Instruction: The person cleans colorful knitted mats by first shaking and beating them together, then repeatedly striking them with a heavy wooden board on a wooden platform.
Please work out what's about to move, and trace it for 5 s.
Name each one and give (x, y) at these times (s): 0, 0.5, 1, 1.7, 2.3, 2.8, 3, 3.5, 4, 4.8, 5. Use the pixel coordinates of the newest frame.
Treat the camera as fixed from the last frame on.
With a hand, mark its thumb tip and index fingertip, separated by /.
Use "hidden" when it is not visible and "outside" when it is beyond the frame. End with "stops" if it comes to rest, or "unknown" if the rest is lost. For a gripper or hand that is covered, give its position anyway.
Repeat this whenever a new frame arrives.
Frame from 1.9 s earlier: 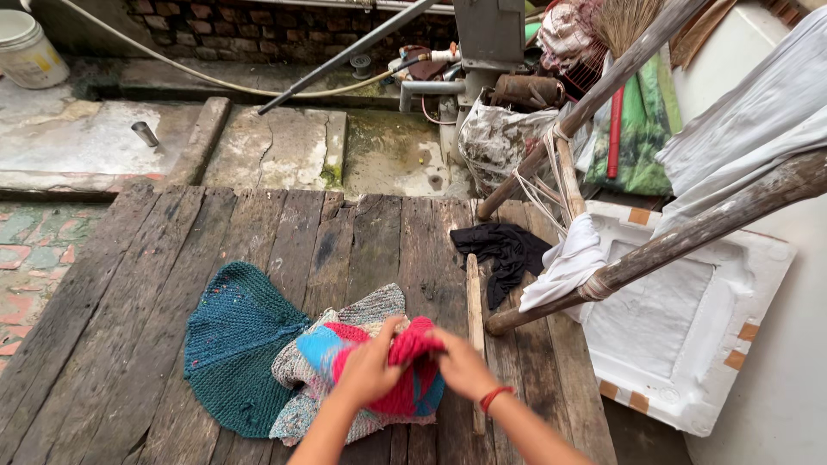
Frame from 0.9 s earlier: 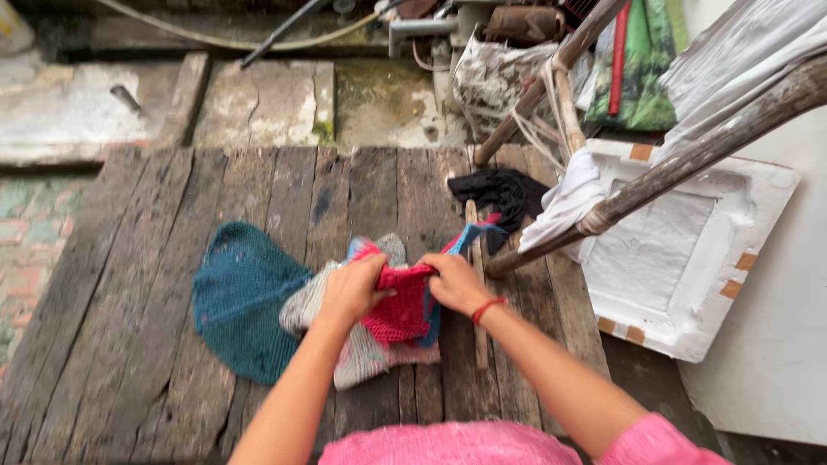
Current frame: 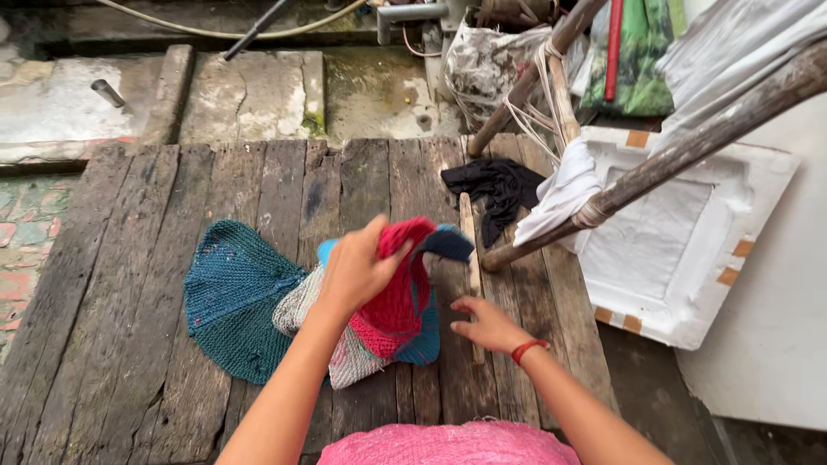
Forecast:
red and blue knitted mat: (398, 291) (407, 244) (398, 240) (410, 269) (397, 302) (404, 303) (415, 300) (309, 273) (556, 238) (337, 221) (559, 192)
left hand: (409, 246)/(383, 244) (417, 140)/(385, 136) (293, 220)/(293, 251) (385, 282)/(354, 243) (390, 289)/(386, 260) (402, 319)/(409, 280) (400, 324)/(417, 289) (332, 314)/(307, 296) (599, 270)/(584, 254) (416, 226)/(395, 221) (572, 251)/(553, 224)
right hand: (455, 327)/(455, 307) (435, 286)/(445, 269) (432, 180)/(445, 164) (404, 237)/(404, 218) (417, 291)/(417, 272) (425, 339)/(426, 306) (408, 339)/(411, 327) (362, 315)/(373, 287) (589, 267)/(604, 270) (443, 242)/(441, 232) (579, 262)/(585, 260)

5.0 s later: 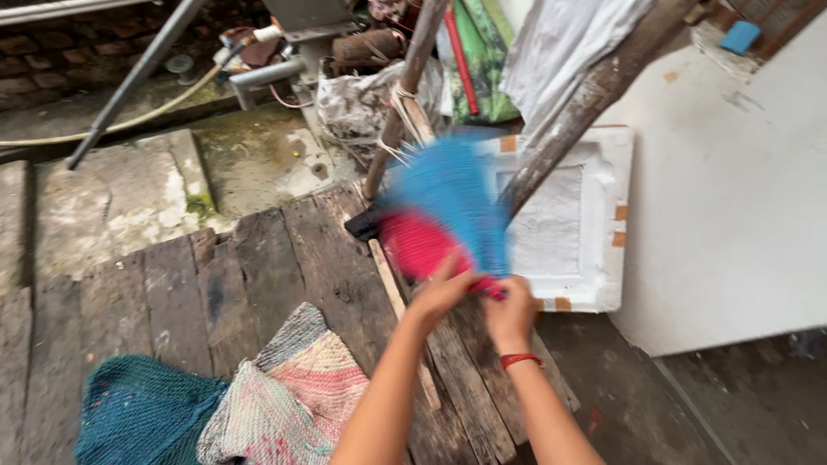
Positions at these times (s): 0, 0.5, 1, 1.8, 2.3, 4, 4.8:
red and blue knitted mat: (446, 220) (382, 275) (343, 340) (362, 303) (361, 294) (359, 312) (281, 351)
small white cloth: (451, 250) (451, 250) (451, 250) (446, 248) (451, 209) (541, 41) hidden
left hand: (478, 274)/(454, 249) (384, 290)/(399, 304) (357, 345)/(356, 339) (377, 319)/(375, 309) (372, 309)/(370, 303) (377, 321)/(371, 313) (303, 344)/(305, 344)
right hand: (487, 285)/(492, 281) (409, 334)/(402, 323) (393, 326)/(386, 309) (468, 262)/(450, 210) (473, 206)/(467, 184) (482, 26)/outside (324, 397)/(309, 330)

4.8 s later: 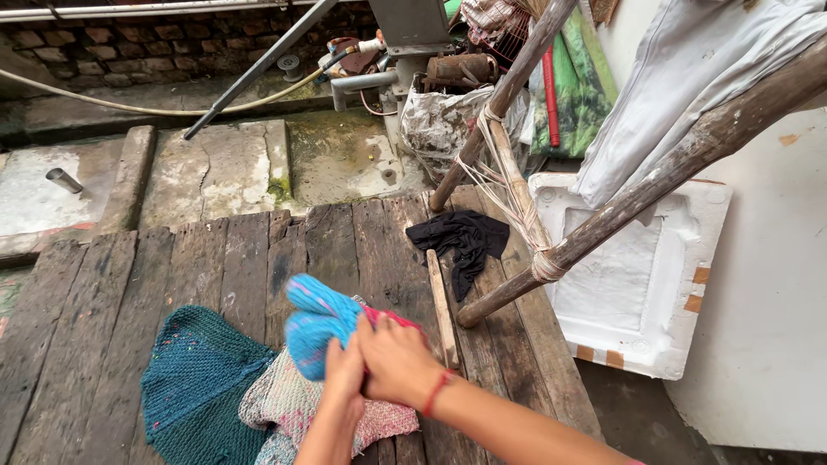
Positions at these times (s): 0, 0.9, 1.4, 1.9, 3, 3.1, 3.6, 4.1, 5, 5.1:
red and blue knitted mat: (339, 329) (431, 284) (397, 340) (322, 314) (421, 355) (417, 358) (467, 355) (443, 329) (425, 344) (423, 343)
left hand: (359, 329)/(359, 329) (446, 286)/(460, 306) (428, 337)/(415, 325) (321, 370)/(374, 338) (452, 358)/(432, 316) (436, 351)/(428, 321) (458, 339)/(410, 263) (411, 303)/(406, 273) (400, 288)/(394, 292) (386, 296)/(380, 299)
right hand: (372, 384)/(369, 317) (481, 337)/(477, 293) (468, 343)/(467, 341) (350, 371)/(322, 296) (491, 356)/(450, 306) (497, 373)/(458, 320) (446, 282)/(456, 275) (484, 275)/(510, 246) (414, 338)/(417, 276) (420, 329)/(403, 292)

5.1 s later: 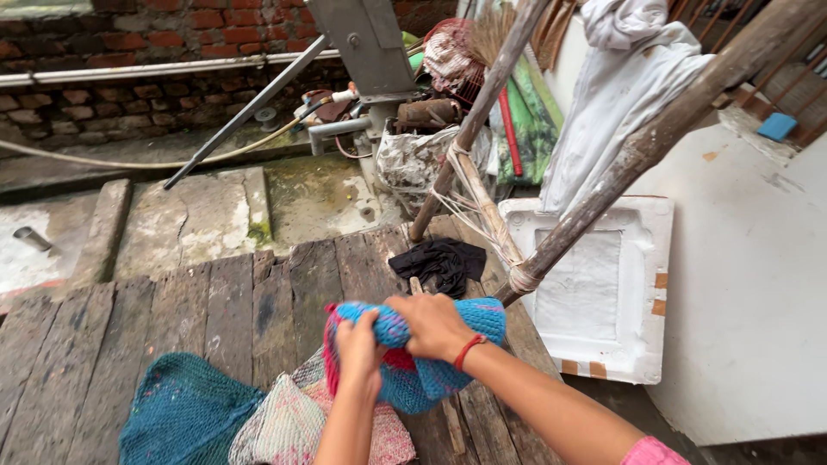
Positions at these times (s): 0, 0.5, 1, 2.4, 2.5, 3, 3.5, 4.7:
red and blue knitted mat: (413, 349) (305, 375) (507, 288) (494, 313) (466, 326) (218, 327) (517, 322) (422, 340)
left hand: (375, 310)/(370, 314) (274, 357)/(284, 348) (539, 289)/(538, 265) (513, 294)/(511, 280) (475, 285)/(464, 274) (306, 280)/(241, 259) (525, 283)/(528, 259) (487, 333)/(490, 310)
right hand: (410, 335)/(391, 302) (324, 373)/(291, 353) (494, 326)/(526, 308) (497, 327)/(518, 299) (475, 319)/(487, 291) (318, 334)/(301, 295) (507, 323)/(530, 291) (491, 383)/(491, 304)

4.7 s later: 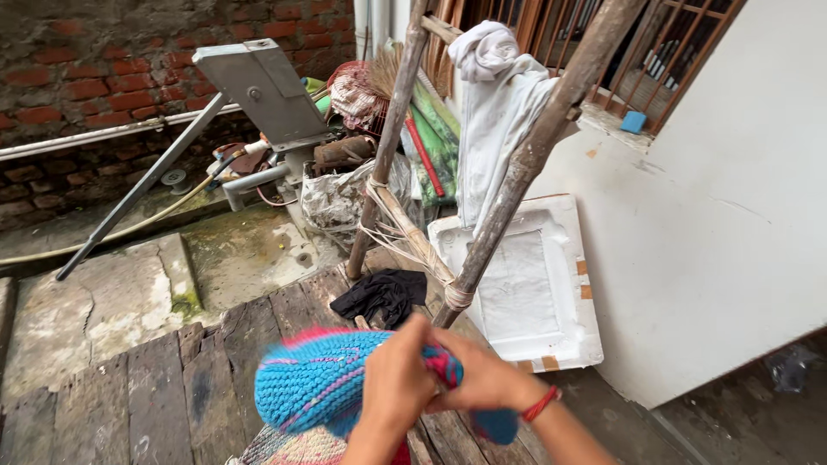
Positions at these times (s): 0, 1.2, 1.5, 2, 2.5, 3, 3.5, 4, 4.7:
red and blue knitted mat: (362, 381) (383, 413) (398, 418) (393, 418) (437, 412) (369, 394) (349, 384) (211, 424) (423, 308)
left hand: (422, 360)/(421, 338) (380, 396)/(366, 355) (382, 396)/(368, 355) (374, 396)/(347, 365) (350, 381)/(408, 387) (369, 380)/(373, 377) (372, 387)/(370, 377) (272, 417)/(280, 418) (422, 331)/(408, 321)
right hand: (434, 409)/(422, 332) (420, 413)/(401, 360) (431, 401)/(399, 361) (381, 428)/(382, 350) (397, 419)/(368, 404) (407, 398)/(419, 365) (373, 373)/(391, 359) (257, 442)/(233, 381) (433, 317)/(450, 288)

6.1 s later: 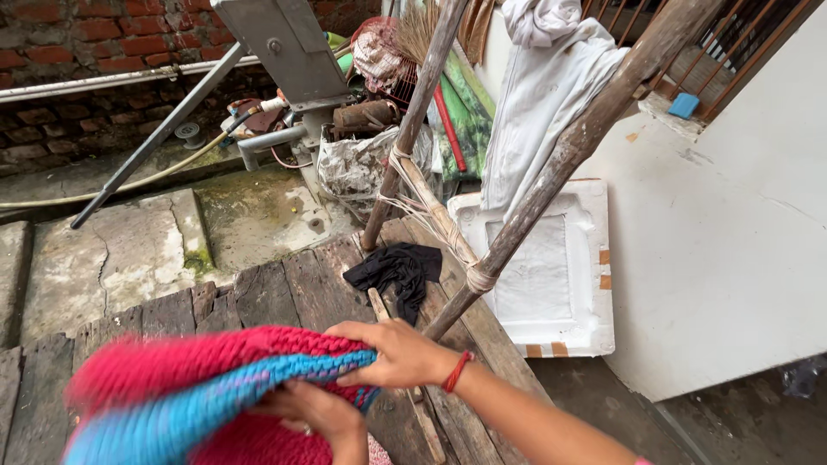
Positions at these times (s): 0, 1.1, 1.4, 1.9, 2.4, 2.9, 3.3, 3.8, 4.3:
red and blue knitted mat: (220, 394) (301, 361) (474, 281) (329, 347) (454, 287) (399, 319) (381, 298) (411, 331) (348, 296)
left hand: (290, 378)/(253, 378) (316, 330)/(256, 333) (345, 293)/(345, 264) (295, 364)/(294, 363) (380, 333)/(385, 317) (334, 337)/(328, 338) (414, 309)/(398, 290) (356, 343)/(345, 343) (387, 315)/(374, 293)
right hand: (341, 386)/(327, 336) (382, 350)/(374, 310) (514, 283)/(531, 275) (348, 352)/(349, 308) (495, 282)/(501, 270) (408, 300)/(412, 276) (456, 289)/(462, 263) (404, 343)/(413, 311) (425, 307)/(433, 281)

